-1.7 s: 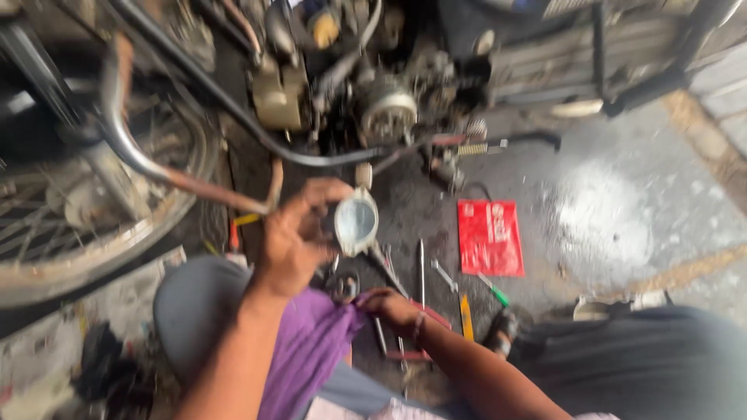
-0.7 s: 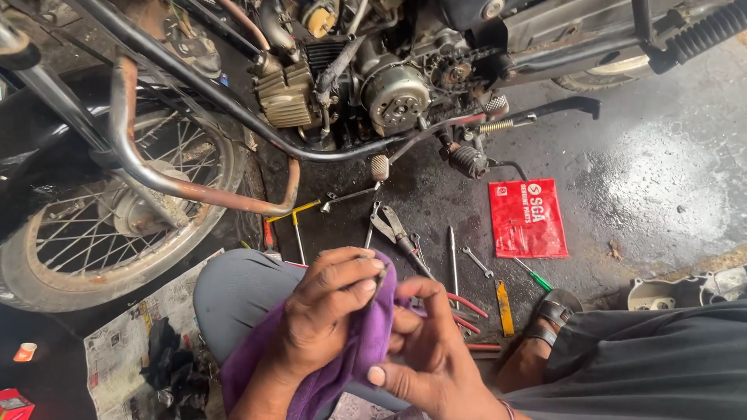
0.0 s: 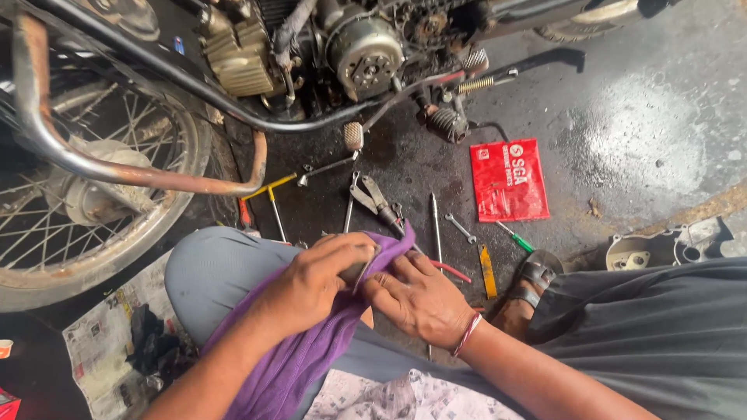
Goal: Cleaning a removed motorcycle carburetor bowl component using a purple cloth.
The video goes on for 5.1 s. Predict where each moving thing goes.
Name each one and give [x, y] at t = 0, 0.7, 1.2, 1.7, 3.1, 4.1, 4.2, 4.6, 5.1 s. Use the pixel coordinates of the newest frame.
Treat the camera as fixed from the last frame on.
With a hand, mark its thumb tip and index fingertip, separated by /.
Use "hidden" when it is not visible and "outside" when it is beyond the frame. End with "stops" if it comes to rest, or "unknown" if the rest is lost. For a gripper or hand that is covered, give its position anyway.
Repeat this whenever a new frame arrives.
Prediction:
metal carburetor bowl: [357, 268] [314, 262] [365, 266] [358, 245] [370, 266] [363, 251] [365, 256] [359, 262] [318, 278]
purple cloth: [306, 344] [330, 324] [326, 332] [352, 303] [342, 343] [343, 337] [341, 342] [340, 342] [359, 315]
left hand: [338, 272]/[366, 249] [306, 278]/[312, 225] [356, 278]/[387, 239] [345, 252]/[355, 202] [368, 279]/[380, 245] [363, 266]/[368, 226] [362, 268]/[369, 234] [353, 254]/[365, 251] [281, 279]/[318, 238]
right hand: [383, 304]/[369, 282] [433, 284]/[423, 262] [460, 246]/[453, 240] [437, 292]/[421, 266] [399, 307]/[403, 270] [403, 290]/[392, 264] [399, 293]/[386, 274] [399, 300]/[385, 281] [466, 240]/[453, 209]

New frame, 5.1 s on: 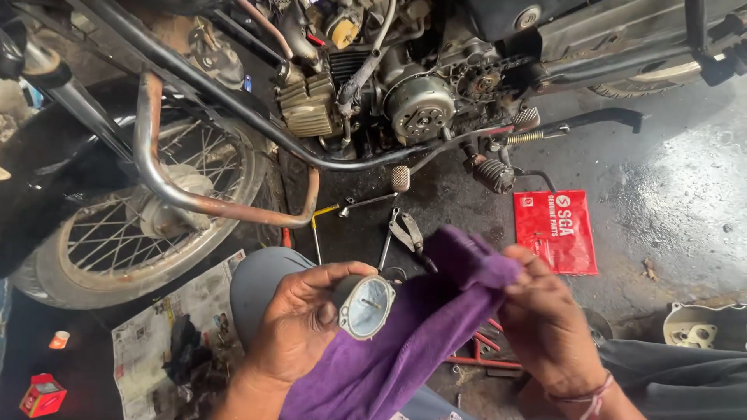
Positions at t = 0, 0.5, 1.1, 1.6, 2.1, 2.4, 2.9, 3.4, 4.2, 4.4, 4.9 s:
metal carburetor bowl: [364, 306] [372, 298] [362, 302] [390, 339] [401, 346] [384, 317] [389, 323] [388, 318] [400, 322] [404, 315] [406, 300]
purple cloth: [394, 344] [402, 335] [413, 330] [428, 346] [423, 336] [408, 350] [409, 358] [412, 353] [356, 383] [361, 380] [365, 385]
left hand: [331, 303]/[367, 266] [337, 286]/[377, 279] [332, 282]/[368, 279] [359, 312]/[401, 305] [381, 331]/[414, 324] [358, 294]/[401, 296] [375, 281]/[401, 313] [372, 278]/[406, 310] [407, 285]/[405, 325] [411, 283]/[408, 319] [396, 270]/[410, 291]
right hand: [510, 281]/[498, 248] [489, 294]/[475, 278] [481, 306]/[463, 286] [481, 342]/[456, 318] [510, 289]/[483, 283] [504, 300]/[472, 282] [460, 318]/[448, 302] [479, 305]/[468, 291] [431, 354]/[412, 332] [426, 359]/[404, 325] [422, 337]/[403, 309]

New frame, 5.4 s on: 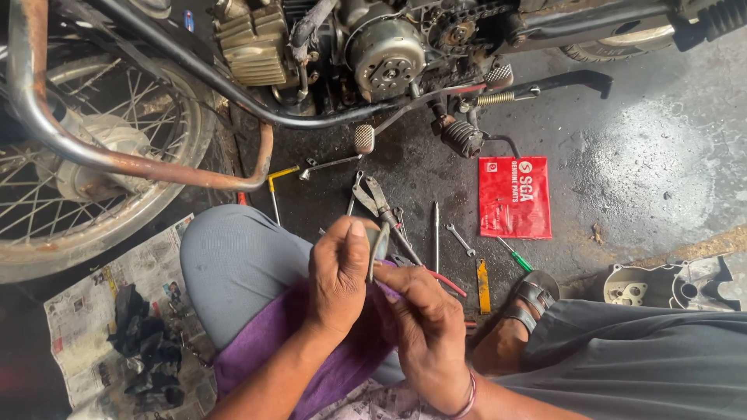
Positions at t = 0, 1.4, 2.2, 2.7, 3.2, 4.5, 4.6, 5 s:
metal carburetor bowl: [376, 249] [342, 261] [386, 321] [328, 286] [296, 294] [285, 307] [277, 292] [291, 316]
purple cloth: [333, 356] [356, 318] [300, 318] [349, 321] [355, 319] [351, 331] [349, 315] [374, 308]
left hand: [358, 227]/[377, 239] [348, 295]/[331, 234] [373, 329]/[365, 277] [315, 309]/[315, 260] [287, 314]/[288, 265] [263, 324]/[265, 281] [259, 326]/[263, 283] [259, 340]/[275, 285]
right hand: [390, 296]/[380, 276] [396, 272]/[383, 274] [395, 283]/[402, 266] [388, 281]/[370, 271] [399, 282]/[384, 277] [403, 288]/[393, 276] [392, 297]/[391, 275] [375, 361]/[362, 319]

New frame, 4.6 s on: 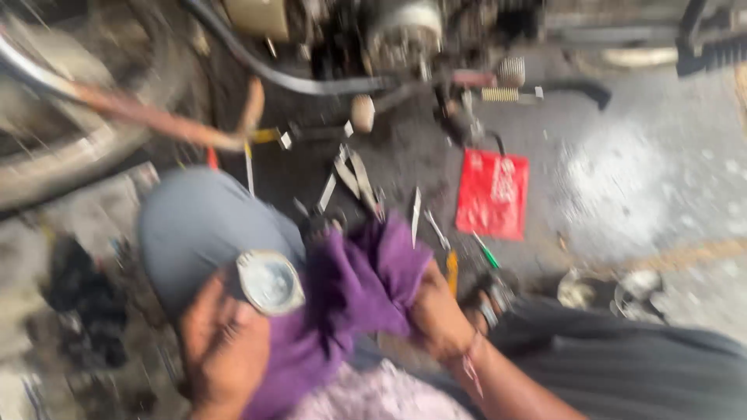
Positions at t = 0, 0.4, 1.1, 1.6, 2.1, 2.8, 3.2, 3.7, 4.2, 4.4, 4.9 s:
metal carburetor bowl: [268, 282] [285, 311] [89, 396] outside [215, 371] [406, 240] [384, 204] [355, 256] [346, 280] [354, 278] [363, 282]
purple cloth: [338, 309] [367, 304] [275, 324] [285, 349] [263, 337] [321, 332] [326, 318] [320, 323] [339, 333] [333, 342] [319, 347]
left hand: [249, 320]/[252, 271] [250, 337]/[267, 274] [90, 395]/[144, 341] outside/[117, 386] unknown
right hand: [387, 294]/[384, 269] [364, 359]/[354, 315] [387, 307]/[379, 244] [431, 291]/[401, 268] [434, 280]/[389, 254] [499, 271]/[479, 253] [480, 257]/[471, 248] [456, 298]/[449, 279] [455, 289]/[447, 277] [423, 291]/[426, 278] [389, 321]/[389, 297]

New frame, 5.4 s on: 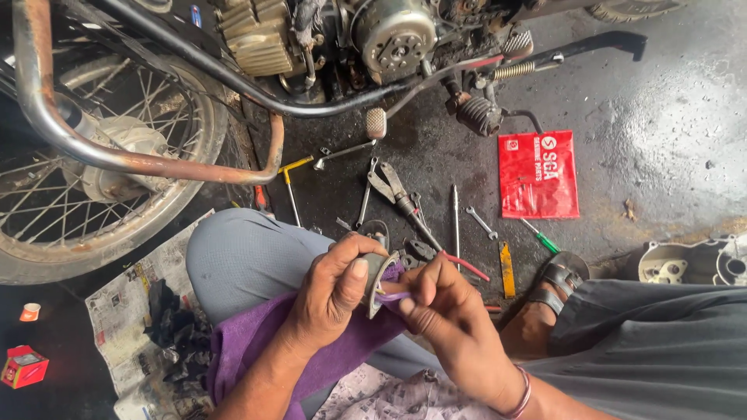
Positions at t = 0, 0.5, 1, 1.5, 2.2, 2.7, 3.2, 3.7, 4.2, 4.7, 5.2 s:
metal carburetor bowl: [376, 282] [348, 272] [368, 280] [371, 280] [330, 257] [338, 262] [346, 253] [353, 267] [362, 274] [360, 266] [364, 255]
purple cloth: [333, 346] [338, 331] [325, 346] [327, 348] [353, 315] [345, 321] [348, 316] [323, 340] [323, 345] [326, 345] [320, 331]
left hand: [359, 263]/[380, 257] [316, 235]/[358, 251] [352, 243]/[381, 262] [362, 244]/[383, 268] [282, 237]/[338, 227] [294, 257]/[343, 223] [303, 268]/[339, 218] [328, 289]/[352, 233] [351, 300]/[364, 248] [345, 286]/[362, 238] [361, 271]/[367, 231]
right hand: [404, 309]/[421, 300] [439, 267]/[437, 246] [397, 329]/[384, 297] [394, 321]/[392, 314] [454, 246]/[430, 238] [434, 274]/[421, 266] [453, 271]/[432, 266] [414, 311]/[398, 300] [388, 317]/[370, 300] [388, 314]/[361, 286] [414, 291]/[363, 270]

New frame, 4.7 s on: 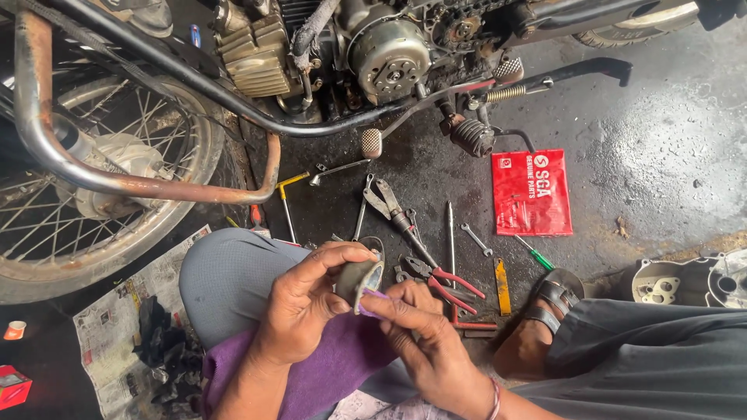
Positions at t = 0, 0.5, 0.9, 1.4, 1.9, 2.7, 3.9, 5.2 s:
metal carburetor bowl: [361, 283] [365, 271] [365, 273] [373, 273] [367, 273] [370, 275] [352, 268] [363, 304]
purple cloth: [327, 362] [321, 348] [330, 349] [328, 354] [331, 347] [329, 348] [351, 330] [331, 364]
left hand: [346, 304]/[363, 256] [362, 288]/[367, 248] [356, 286]/[370, 246] [359, 263]/[381, 254] [355, 274]/[372, 245] [370, 260]/[379, 265] [329, 244]/[359, 249] [364, 324]/[364, 275]
right hand: [388, 330]/[361, 302] [414, 307]/[363, 287] [402, 328]/[365, 292] [404, 326]/[366, 286] [404, 322]/[363, 290] [406, 317]/[369, 282] [465, 257]/[450, 262] [386, 332]/[386, 311]

